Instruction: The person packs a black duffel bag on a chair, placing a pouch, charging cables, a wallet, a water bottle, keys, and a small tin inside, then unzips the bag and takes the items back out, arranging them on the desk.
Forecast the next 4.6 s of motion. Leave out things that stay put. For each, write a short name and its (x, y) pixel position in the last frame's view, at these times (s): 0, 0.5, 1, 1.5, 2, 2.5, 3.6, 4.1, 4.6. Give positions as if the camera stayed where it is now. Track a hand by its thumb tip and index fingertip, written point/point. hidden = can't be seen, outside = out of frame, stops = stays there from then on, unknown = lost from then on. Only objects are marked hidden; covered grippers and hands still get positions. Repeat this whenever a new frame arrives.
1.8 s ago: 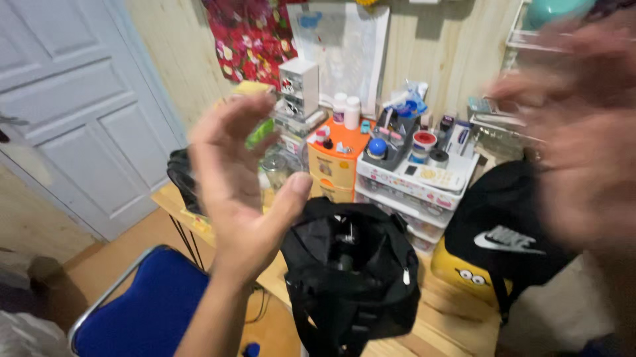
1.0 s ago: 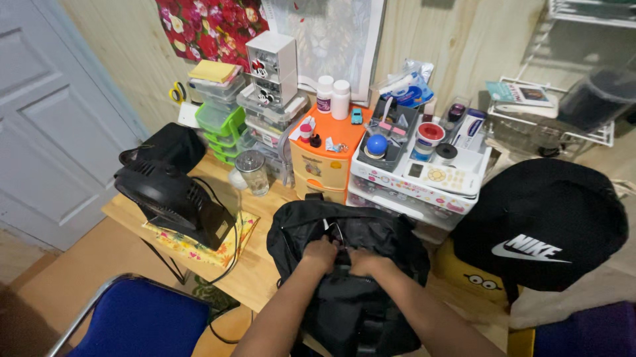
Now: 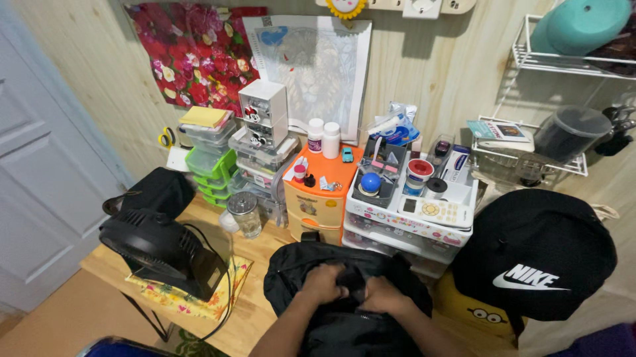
black duffel bag: (346, 305) (350, 304) (347, 305) (350, 312) (352, 322) (374, 312) stops
black leather wallet: (349, 280) (330, 268) (327, 267) hidden hidden hidden outside outside hidden
dark green Eiger tin: hidden hidden hidden (338, 312) (355, 285) (453, 192) outside hidden hidden
left hand: (346, 293)/(344, 268) (332, 267)/(326, 255) (329, 265)/(323, 253) (303, 238)/(309, 236) (335, 266)/(334, 265) (351, 275)/(341, 260) outside outside unknown
right hand: (358, 311)/(365, 299) (334, 318)/(331, 317) (327, 324)/(324, 317) (349, 317)/(333, 301) (366, 312)/(357, 261) (491, 199)/(455, 184) unknown

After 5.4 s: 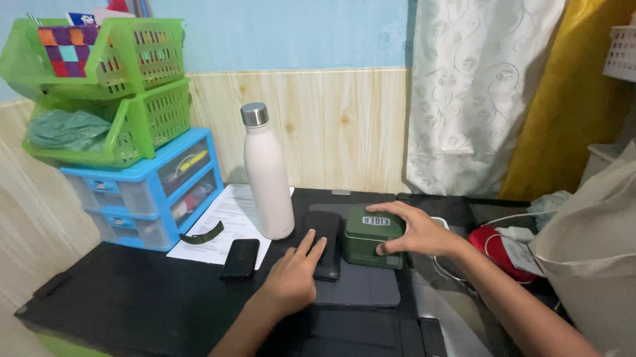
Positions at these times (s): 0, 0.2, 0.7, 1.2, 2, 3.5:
black leather wallet: (323, 244) (322, 245) (325, 267) (325, 267) hidden hidden
left hand: (304, 280)/(321, 240) (305, 268)/(323, 236) (324, 254)/(320, 224) (271, 294)/(253, 263) unknown
right hand: (380, 253)/(366, 210) (379, 256)/(368, 213) (364, 231)/(368, 201) (310, 259)/(306, 221) outside outside

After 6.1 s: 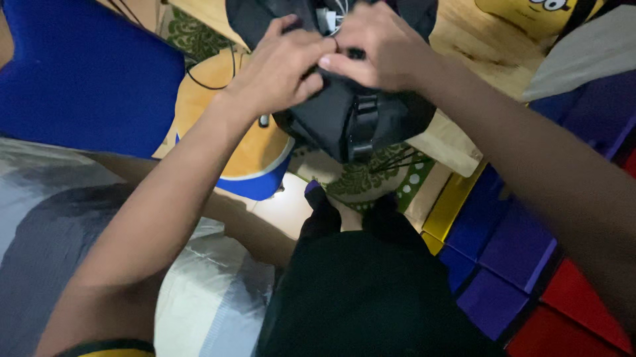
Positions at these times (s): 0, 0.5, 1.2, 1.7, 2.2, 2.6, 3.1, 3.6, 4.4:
black duffel bag: (343, 69) (384, 55) outside outside outside outside outside outside outside
white charger with cable: (331, 19) (331, 19) (331, 19) (331, 19) (331, 19) outside outside (378, 8) outside
left hand: (318, 75)/(329, 52) (296, 29)/(302, 6) (362, 10)/outside outside unknown

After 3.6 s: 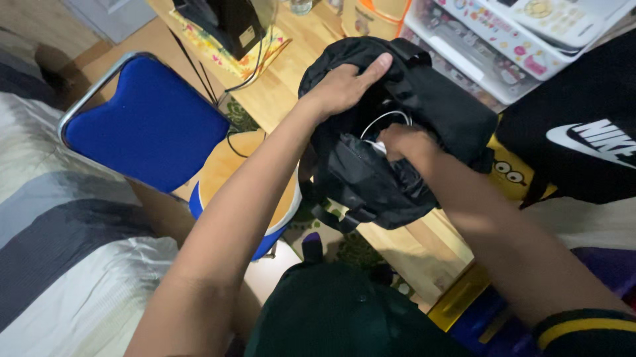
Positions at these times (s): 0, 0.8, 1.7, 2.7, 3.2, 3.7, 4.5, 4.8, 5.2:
black duffel bag: (397, 134) (399, 128) (478, 162) stops
sage green zip pouch: (395, 141) (395, 141) (386, 104) (408, 41) outside hidden hidden hidden hidden
white charger with cable: (380, 143) (378, 122) (477, 24) (467, 145) (462, 63) outside hidden hidden hidden
left hand: (389, 59)/(369, 76) (376, 38)/(360, 69) (393, 114)/(401, 90) (392, 34)/outside outside unknown
right hand: (391, 159)/(382, 149) (397, 125)/(386, 122) (450, 17)/(433, 16) outside outside outside unknown

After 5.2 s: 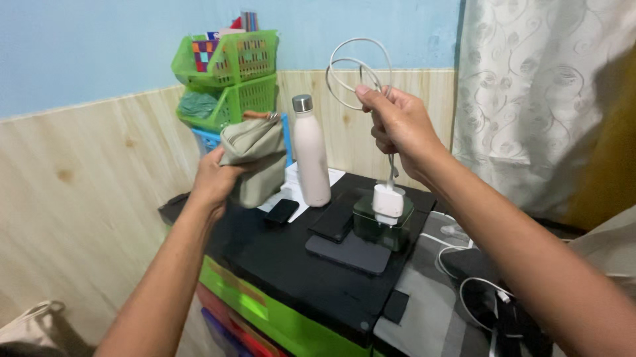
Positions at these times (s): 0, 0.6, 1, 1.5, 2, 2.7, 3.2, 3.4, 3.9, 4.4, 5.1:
sage green zip pouch: (254, 159) (215, 198) (217, 206) (216, 206) (199, 206) (199, 206) hidden hidden hidden hidden hidden
white charger with cable: (388, 198) (271, 168) (247, 187) (261, 214) (277, 216) hidden hidden hidden hidden hidden hidden
left hand: (263, 159)/(259, 132) (206, 199)/(222, 175) (223, 238)/(225, 202) (232, 237)/(225, 204) (209, 247)/(194, 217) outside outside outside outside outside outside
right hand: (361, 89)/(371, 109) (249, 89)/(260, 102) (216, 141)/(230, 148) (246, 193)/(248, 188) (255, 202)/(256, 195) (230, 223)/(231, 216) unknown

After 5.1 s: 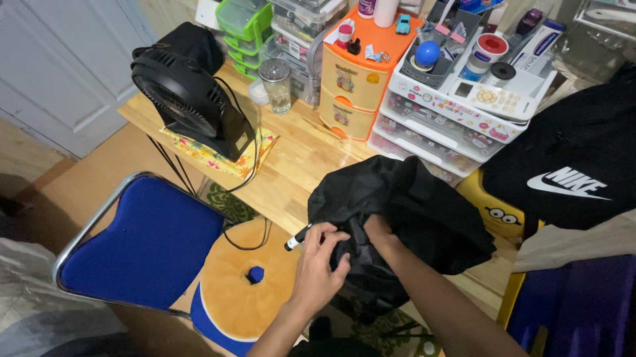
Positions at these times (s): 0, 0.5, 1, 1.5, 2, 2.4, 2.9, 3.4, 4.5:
black duffel bag: (396, 233) (409, 239) (421, 235) stops
navy blue notebook: hidden hidden (431, 214) (380, 151) (300, 140) (300, 142) (302, 140) (303, 139) (320, 149)
left hand: (346, 258)/(345, 237) (364, 246)/(360, 213) (411, 249)/(402, 188) (372, 172)/(351, 144) (294, 143)/(283, 136) (289, 146)/(285, 140) (292, 156)/(285, 148) (294, 157)/(288, 148) (386, 261)/(380, 232)
right hand: (347, 196)/(354, 176) (416, 227)/(401, 198) (434, 190)/(436, 165) (421, 141)/(412, 141) (342, 221)/(337, 204) (318, 224)/(322, 206) (303, 180)/(311, 154) (301, 182)/(305, 153) (391, 240)/(389, 226)

